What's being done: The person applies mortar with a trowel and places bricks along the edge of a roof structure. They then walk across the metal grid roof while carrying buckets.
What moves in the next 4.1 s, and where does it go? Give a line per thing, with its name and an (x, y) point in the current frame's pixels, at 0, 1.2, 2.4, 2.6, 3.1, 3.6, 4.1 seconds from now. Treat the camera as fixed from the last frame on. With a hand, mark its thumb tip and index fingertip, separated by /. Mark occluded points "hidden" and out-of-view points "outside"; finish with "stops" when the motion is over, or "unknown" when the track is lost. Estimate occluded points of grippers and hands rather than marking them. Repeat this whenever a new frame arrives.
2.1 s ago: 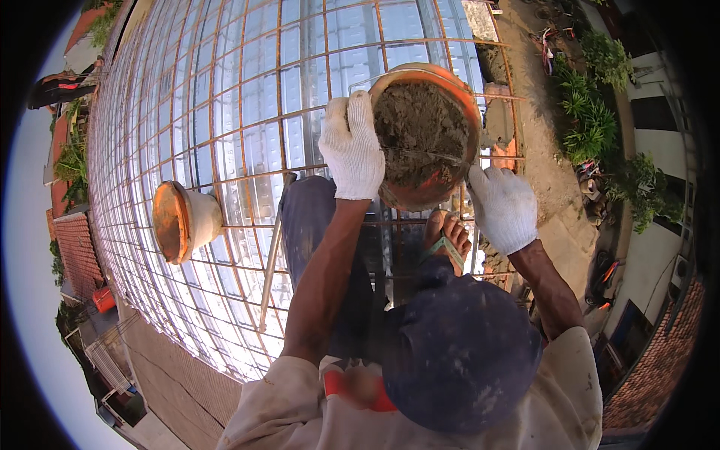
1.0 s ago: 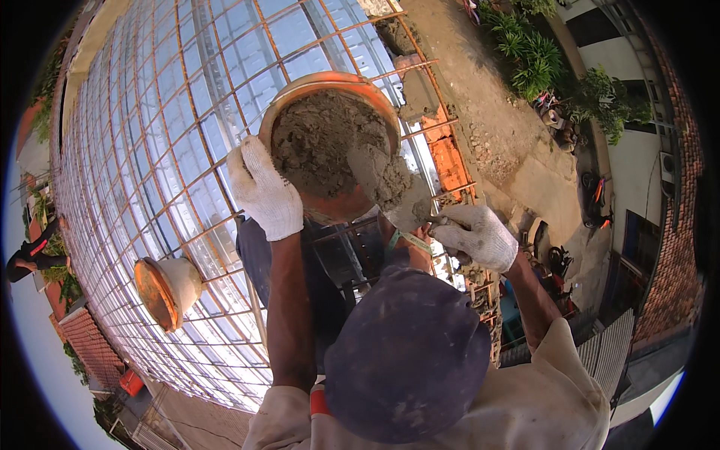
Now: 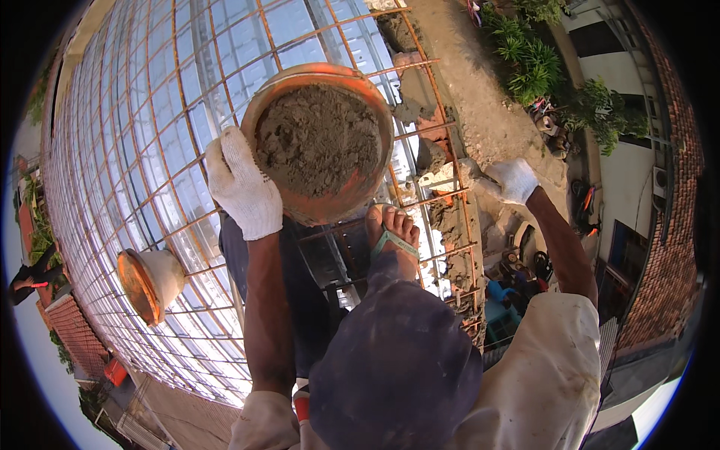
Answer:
metal trowel: (459, 174) (458, 171) (485, 187) (421, 153) (362, 122) (376, 144) (355, 136)
left hand: (236, 133)/(236, 132) (228, 133)/(230, 135) (232, 133)/(237, 134) (251, 133)/(248, 124) (266, 143)/(259, 123) (269, 143)/(263, 130) (258, 148)/(262, 141)
right hand: (485, 182)/(492, 177) (490, 168)/(499, 164) (501, 223)/(503, 216) (452, 210)/(458, 200) (394, 155)/(396, 144) (419, 174)/(423, 160) (420, 179)/(425, 166)

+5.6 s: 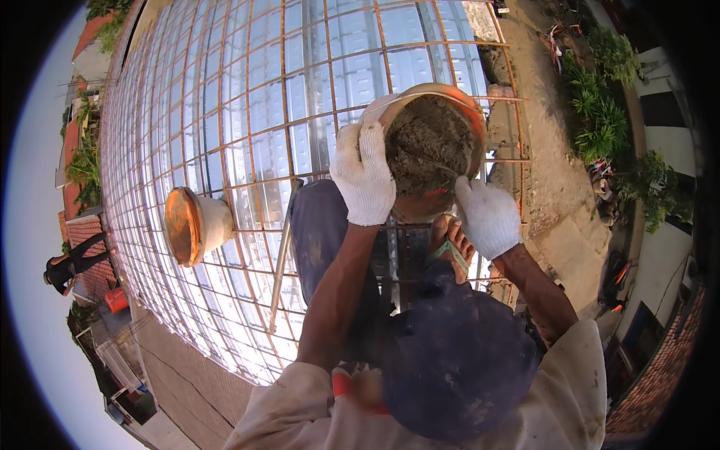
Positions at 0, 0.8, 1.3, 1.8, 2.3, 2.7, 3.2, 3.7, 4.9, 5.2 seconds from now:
orange mortar bucket: (428, 150) (426, 148) (397, 131) (369, 139) (366, 144) (360, 148) (362, 149) (361, 148) (365, 153) (369, 147)
metal trowel: (433, 165) (418, 182) (414, 159) (537, 37) (536, 57) (523, 81) (504, 58) (505, 50) (491, 35) (499, 53)
left hand: (371, 126)/(373, 126) (376, 133)/(375, 134) (309, 97)/(323, 108) (287, 104)/(306, 110) (285, 109)/(304, 119) (282, 111)/(299, 129) (281, 113)/(296, 132) (279, 114)/(297, 122) (279, 118)/(296, 128) (282, 113)/(304, 125)
right hand: (460, 203)/(470, 192) (444, 211)/(457, 208) (452, 213)/(460, 208) (541, 78)/(539, 84) (551, 74)/(555, 81) (553, 92)/(559, 93) (530, 67)/(538, 71) (529, 55)/(544, 70) (512, 38)/(524, 42) (522, 61)/(537, 70)

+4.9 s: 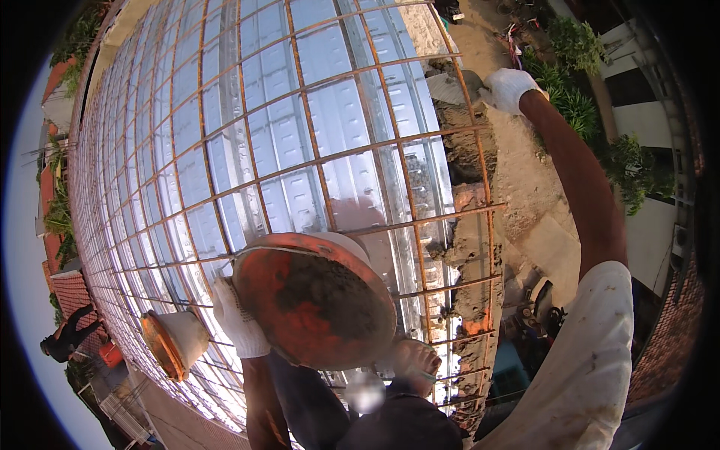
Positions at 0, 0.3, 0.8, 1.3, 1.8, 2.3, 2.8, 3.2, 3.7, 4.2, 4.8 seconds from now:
orange mortar bucket: (315, 300) (317, 297) (317, 297) (339, 297) (358, 344) (363, 355) (364, 347) (341, 298) (320, 290) (328, 296) (328, 299)
metal trowel: (456, 88) (467, 114) (497, 150) (515, 248) (397, 280) (456, 290) (388, 331) (347, 321) (473, 187) (481, 30) (481, 41)
left hand: (216, 282)/(237, 285) (218, 278)/(244, 282) (216, 277)/(242, 281) (243, 287)/(255, 279) (316, 329)/(309, 315) (342, 348)/(344, 336) (312, 339)/(311, 323) (240, 301)/(264, 289) (223, 286)/(247, 286) (236, 293)/(251, 296) (231, 297)/(250, 297)
right hand: (483, 91)/(498, 92) (497, 123)/(515, 131) (506, 156)/(512, 173) (523, 291)/(526, 285) (427, 301)/(441, 292) (478, 335)/(492, 328) (410, 353)/(423, 343) (387, 371)/(398, 354) (493, 276)/(493, 263) (478, 68)/(483, 74) (492, 69)/(489, 80)

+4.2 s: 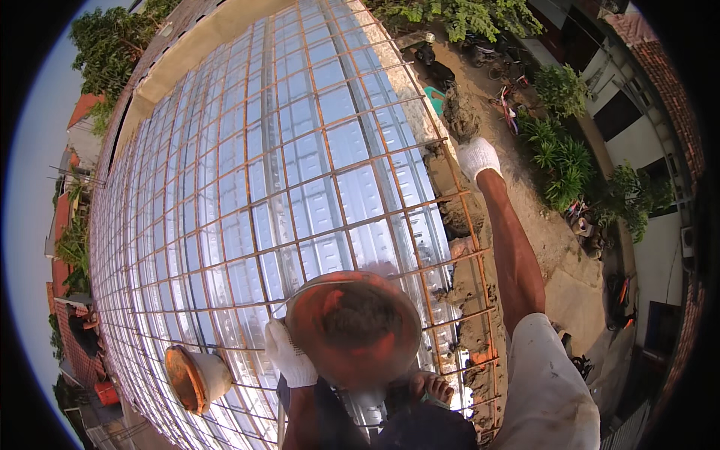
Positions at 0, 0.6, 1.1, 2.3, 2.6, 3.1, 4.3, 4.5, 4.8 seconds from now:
orange mortar bucket: (353, 330) (353, 336) (350, 342) (362, 334) (374, 314) (395, 321) (398, 334) (396, 323) (397, 321)
metal trowel: (460, 115) (462, 124) (440, 141) (461, 178) (522, 224) (391, 307) (396, 365) (376, 355) (374, 336)
left hand: (277, 324)/(288, 329) (273, 326)/(288, 329) (266, 330)/(287, 331) (283, 324)/(295, 325) (300, 323)/(293, 311) (334, 338)/(331, 327) (337, 361)/(339, 350) (326, 352)/(329, 342) (321, 347)/(326, 337)
right hand: (460, 147)/(466, 150) (472, 145)/(471, 154) (456, 156)/(470, 164) (482, 188)/(497, 192) (528, 273)/(528, 268) (433, 326)/(435, 319) (419, 376)/(427, 369) (393, 378)/(396, 379) (411, 349)/(399, 366)

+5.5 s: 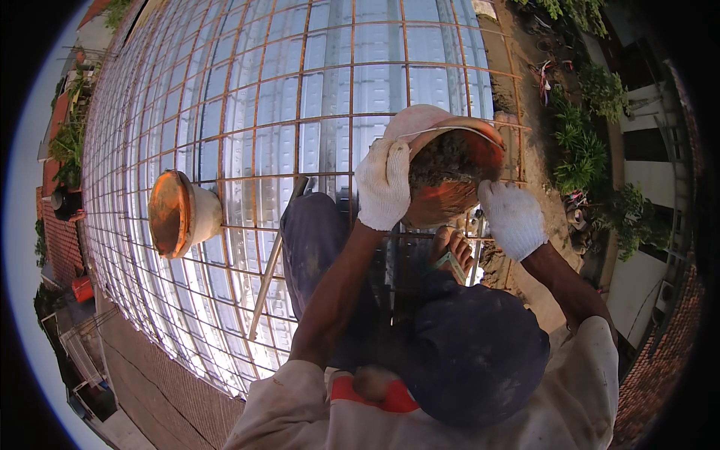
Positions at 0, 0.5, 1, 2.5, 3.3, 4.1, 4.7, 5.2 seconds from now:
orange mortar bucket: (444, 165) (444, 166) (447, 167) (408, 131) stops
metal trowel: (456, 175) (450, 175) (441, 192) (544, 63) (501, 12) (502, 34) (509, 26) (554, 96)
left hand: (401, 148)/(401, 144) (397, 152)/(399, 147) (397, 159)/(404, 155) (442, 56)/(433, 26) (448, 35)/(432, 30) (445, 34)/(431, 29) (449, 35)/(436, 30) (457, 35)/(445, 27)
right hand: (493, 206)/(491, 191) (482, 215)/(486, 209) (461, 220)/(467, 217) (553, 101)/(549, 107) (508, 30)/(509, 37) (510, 38)/(509, 48) (515, 31)/(525, 43) (561, 118)/(561, 121)

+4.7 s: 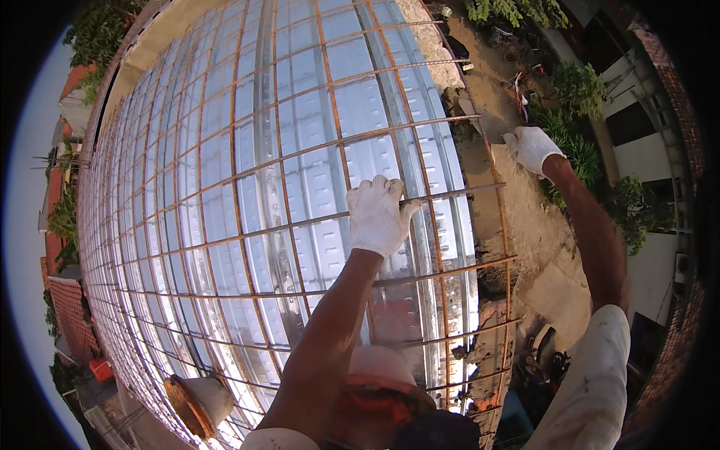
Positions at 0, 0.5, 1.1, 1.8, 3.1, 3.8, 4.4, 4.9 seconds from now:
orange mortar bucket: (377, 396) (377, 396) (377, 396) (417, 418) (412, 431) (384, 409) (365, 410) (365, 410)
metal trowel: (495, 128) (555, 220) (524, 280) (445, 381) (414, 398) (386, 416) (509, 364) (539, 191)
left hand: (416, 204)/(397, 196) (426, 203)/(409, 184) (367, 299)/(355, 267) (407, 433)/(394, 416) (380, 445)/(384, 435) (310, 408)/(310, 390) (282, 336)/(270, 312) (429, 246)/(406, 179)
right hand: (505, 138)/(518, 147) (562, 253)/(561, 249) (500, 383)/(493, 373) (471, 403)/(474, 394) (440, 415)/(445, 409) (411, 444)/(419, 437) (505, 411)/(503, 409) (541, 232)/(536, 240)

